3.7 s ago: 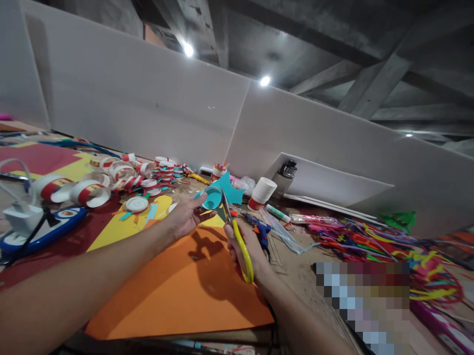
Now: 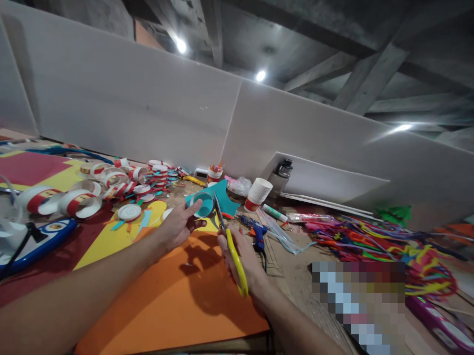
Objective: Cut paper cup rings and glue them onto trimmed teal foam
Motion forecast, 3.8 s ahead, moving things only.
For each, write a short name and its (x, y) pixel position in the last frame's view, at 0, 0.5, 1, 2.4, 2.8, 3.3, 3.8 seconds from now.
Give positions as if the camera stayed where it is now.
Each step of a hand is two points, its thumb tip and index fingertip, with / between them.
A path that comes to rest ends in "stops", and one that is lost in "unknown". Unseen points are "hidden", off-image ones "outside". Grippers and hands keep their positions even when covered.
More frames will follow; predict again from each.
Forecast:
teal foam piece: (221, 196) (222, 199) (220, 203) (218, 210) stops
left hand: (204, 200)/(204, 200) (204, 199)/(207, 200) (199, 195)/(205, 199) (192, 189)/(202, 199) (195, 191)/(205, 200) stops

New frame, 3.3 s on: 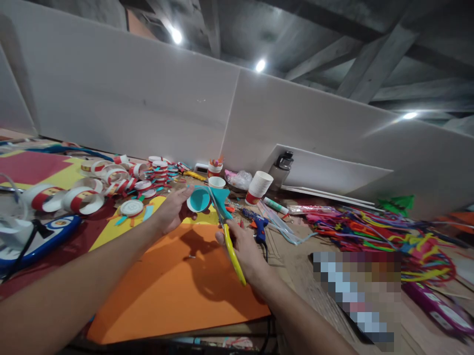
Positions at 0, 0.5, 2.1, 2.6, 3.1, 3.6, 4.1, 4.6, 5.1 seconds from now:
yellow-handled scissors: (226, 230) (226, 228) (226, 231) (225, 232) (224, 233) (213, 238) (212, 240) (213, 245) (213, 245)
paper cup ring with teal foam base: (199, 199) (199, 200) (199, 203) (194, 204) (192, 208) (190, 194) (198, 205) (206, 215) (215, 222)
teal foam piece: (221, 201) (221, 202) (221, 206) (218, 211) (216, 220) stops
left hand: (196, 185)/(204, 193) (196, 186)/(205, 194) (198, 190)/(205, 199) (197, 191)/(200, 201) (196, 193)/(195, 205) (189, 194)/(193, 191) (198, 212)/(200, 204) (206, 214)/(212, 208) (212, 213)/(221, 216)

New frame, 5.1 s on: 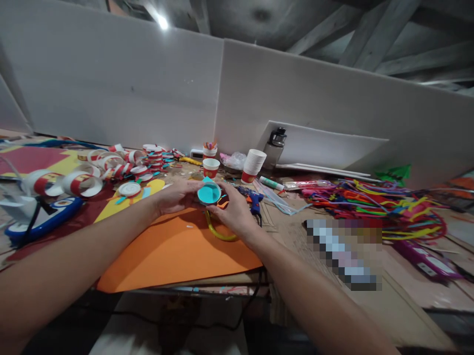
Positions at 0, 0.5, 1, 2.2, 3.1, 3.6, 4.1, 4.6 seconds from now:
yellow-handled scissors: (210, 219) (208, 212) (210, 212) (231, 188) (228, 193) (225, 195) stops
paper cup ring with teal foam base: (209, 193) (195, 178) (196, 178) (204, 175) (195, 173) stops
left hand: (205, 185)/(215, 188) (190, 169)/(200, 170) (192, 169)/(200, 170) (198, 170)/(205, 168) (189, 163)/(195, 163) stops
right hand: (208, 207)/(212, 183) (215, 209)/(218, 206) (217, 219)/(218, 211) (219, 191)/(224, 184) (216, 194)/(218, 183) (214, 195)/(214, 192) (212, 196)/(215, 197) (213, 197)/(218, 201)

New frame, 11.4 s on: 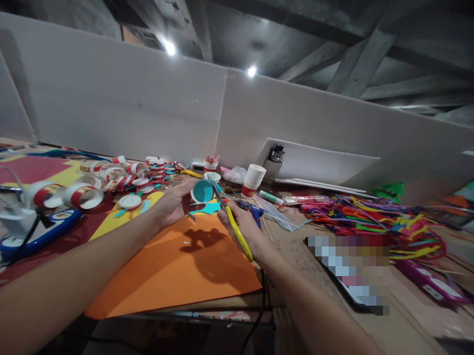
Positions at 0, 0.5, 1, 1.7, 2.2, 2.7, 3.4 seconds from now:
yellow-handled scissors: (228, 212) (228, 213) (228, 213) (227, 213) (227, 213) (236, 208) (239, 204)
paper cup ring with teal foam base: (201, 191) (199, 191) (201, 194) (201, 191) (199, 192) (200, 191) (211, 203)
left hand: (196, 180)/(204, 181) (195, 180)/(202, 182) (199, 182)/(208, 182) (196, 181)/(204, 181) (196, 180)/(204, 182) (195, 181)/(202, 182) (205, 193)/(213, 192)
right hand: (218, 213)/(225, 220) (217, 214)/(226, 222) (217, 213)/(226, 222) (217, 213)/(225, 221) (217, 213)/(226, 223) (224, 204)/(228, 214) (220, 209)/(226, 202)

